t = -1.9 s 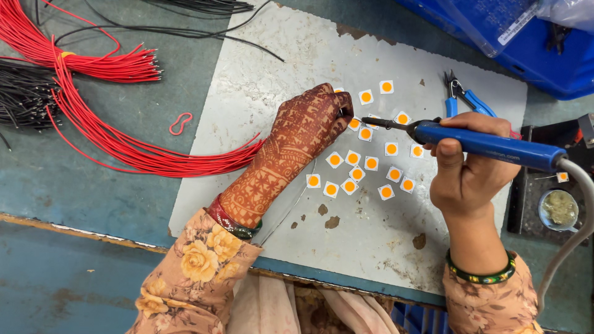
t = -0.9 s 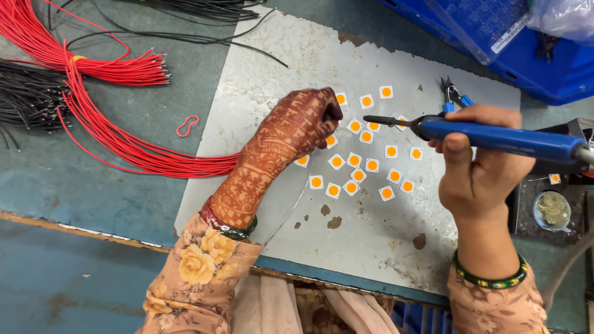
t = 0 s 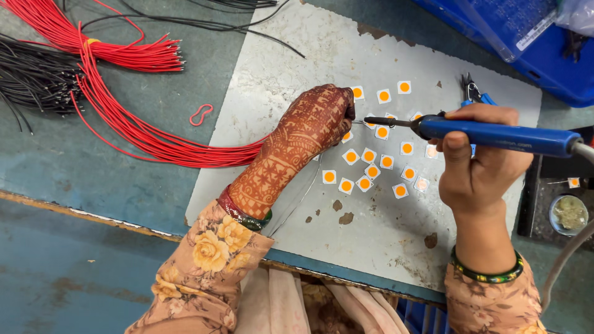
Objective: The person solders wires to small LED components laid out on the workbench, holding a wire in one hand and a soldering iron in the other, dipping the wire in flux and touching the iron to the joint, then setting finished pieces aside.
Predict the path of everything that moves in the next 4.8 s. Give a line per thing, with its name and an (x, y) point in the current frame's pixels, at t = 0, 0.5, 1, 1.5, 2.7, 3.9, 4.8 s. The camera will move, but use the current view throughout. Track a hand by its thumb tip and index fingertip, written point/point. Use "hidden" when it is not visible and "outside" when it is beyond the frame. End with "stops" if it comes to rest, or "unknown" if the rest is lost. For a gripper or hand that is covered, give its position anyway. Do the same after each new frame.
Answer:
blue soldering iron: (478, 133) (469, 133) (466, 136) (485, 139) (433, 132) (463, 104) (430, 115)
thin silver solder wire: (311, 184) (309, 184) (308, 185) (309, 185) (298, 185) (292, 169) (283, 173)
left hand: (343, 122)/(344, 118) (342, 121)/(342, 115) (343, 122)/(343, 117) (347, 113)/(343, 105) (332, 107)/(330, 97) (336, 108)/(336, 97) (331, 95)/(330, 86)
right hand: (451, 132)/(459, 120) (441, 130)/(453, 118) (436, 131)/(451, 122) (452, 137)/(465, 124) (399, 143)/(415, 123) (440, 101)/(445, 97) (406, 112)/(422, 103)

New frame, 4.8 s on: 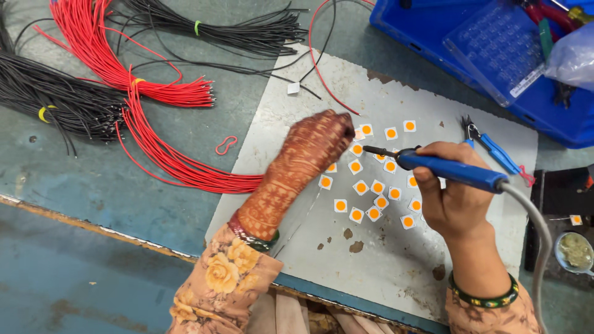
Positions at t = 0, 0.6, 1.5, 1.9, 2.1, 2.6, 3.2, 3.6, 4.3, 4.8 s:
blue soldering iron: (438, 167) (528, 157) outside outside outside outside outside outside outside outside
thin silver solder wire: (306, 213) (286, 185) outside hidden hidden outside stops
LED chip with black lead: (293, 88) (293, 88) (293, 88) (293, 88) (293, 88) (293, 88) (306, 68) (416, 86) (489, 236) (489, 236)
single red wire: (313, 56) (313, 56) (313, 56) (313, 56) (313, 56) (313, 56) (313, 56) (313, 56) (533, 47) (571, 91)
left hand: (346, 140)/(345, 132) (310, 97)/(309, 84) (469, 55)/(456, 17) unknown
right hand: (417, 163)/(430, 155) (518, 154)/(509, 141) outside outside outside outside outside outside outside outside

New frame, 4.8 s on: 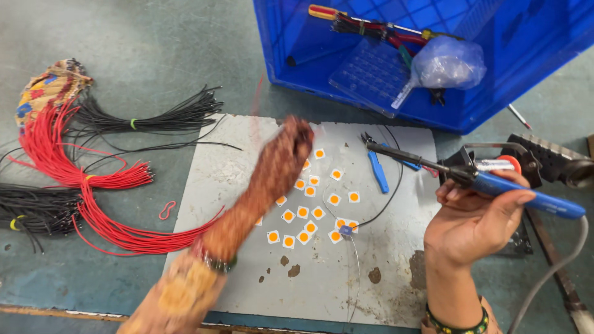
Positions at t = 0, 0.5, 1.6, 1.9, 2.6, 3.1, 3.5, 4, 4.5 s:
blue soldering iron: (490, 184) (490, 187) (522, 234) (529, 243) (561, 233) (464, 163) (379, 137) (286, 98) (278, 107)
LED chip with black lead: (345, 230) (339, 216) (360, 266) (360, 266) (290, 145) (280, 137) stops
single red wire: (255, 116) (227, 192) (243, 198) (243, 198) (182, 146) (122, 137) (102, 133) (111, 139) (115, 138)
left hand: (316, 144)/(316, 127) (338, 219)/(339, 213) (355, 253)/(349, 231) (357, 280)/(352, 257) (293, 141)/(294, 136) (244, 137)/(252, 120) (244, 142)/(245, 136) (250, 143)/(250, 137) (251, 142)/(250, 138)
right hand: (528, 202)/(490, 182) (534, 205)/(492, 182) (574, 266)/(536, 230) (582, 280)/(551, 242) outside/(557, 237) (510, 189)/(486, 170) (396, 145)/(400, 135) (268, 101)/(282, 94) (263, 114)/(273, 104)

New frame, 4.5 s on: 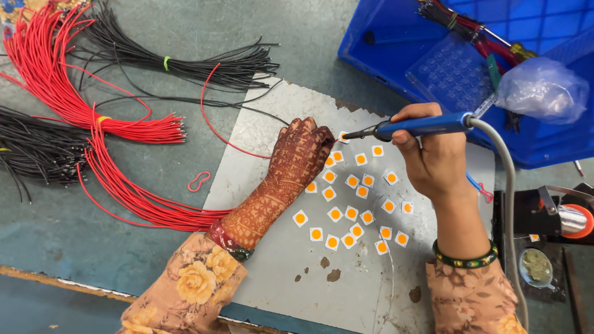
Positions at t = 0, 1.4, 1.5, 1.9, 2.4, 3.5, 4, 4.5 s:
blue soldering iron: (413, 127) (409, 124) (409, 124) (411, 127) (411, 127) (403, 128) (406, 131) (426, 123)
right hand: (391, 130)/(401, 118) (386, 127)/(396, 118) (384, 129)/(394, 119) (385, 132)/(395, 122) (386, 131)/(396, 124) (379, 131)/(388, 122) (378, 134)/(389, 124) (402, 124)/(413, 117)

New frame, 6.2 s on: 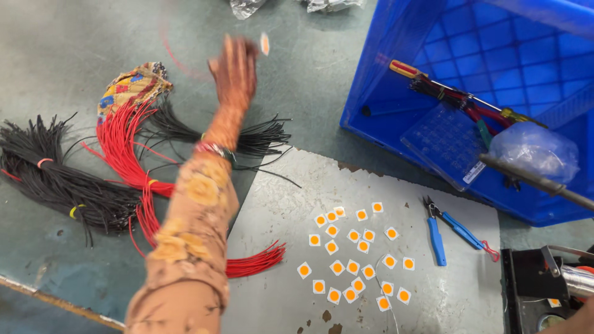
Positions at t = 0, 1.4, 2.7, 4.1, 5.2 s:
blue soldering iron: (562, 190) outside outside outside outside
thin silver solder wire: (391, 311) (391, 311) outside (314, 311) hidden
right hand: outside/(566, 265) outside outside outside outside

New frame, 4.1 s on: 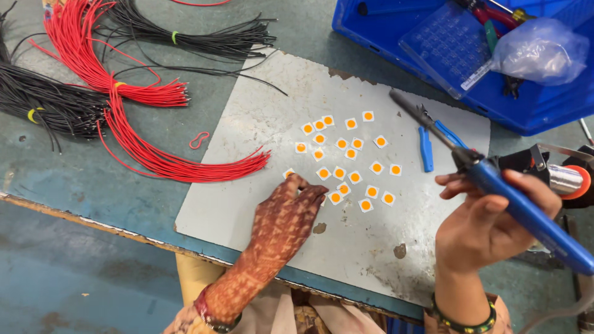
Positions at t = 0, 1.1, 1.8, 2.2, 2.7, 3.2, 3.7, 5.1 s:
blue soldering iron: (497, 186) (480, 231) (450, 217) (437, 209) (435, 210) (436, 212) (420, 218) (430, 231)
thin silver solder wire: (302, 189) hidden hidden (347, 193) hidden hidden hidden hidden
left hand: (317, 198)/(322, 188) (328, 203)/(332, 192) (337, 191)/(336, 181) (335, 193)/(339, 180) unknown
right hand: (492, 205)/(506, 183) (482, 243)/(479, 210) (441, 222)/(441, 197) (425, 213)/(428, 190) (427, 214)/(430, 190) (427, 218)/(430, 191) (404, 221)/(414, 196) (418, 231)/(420, 208)

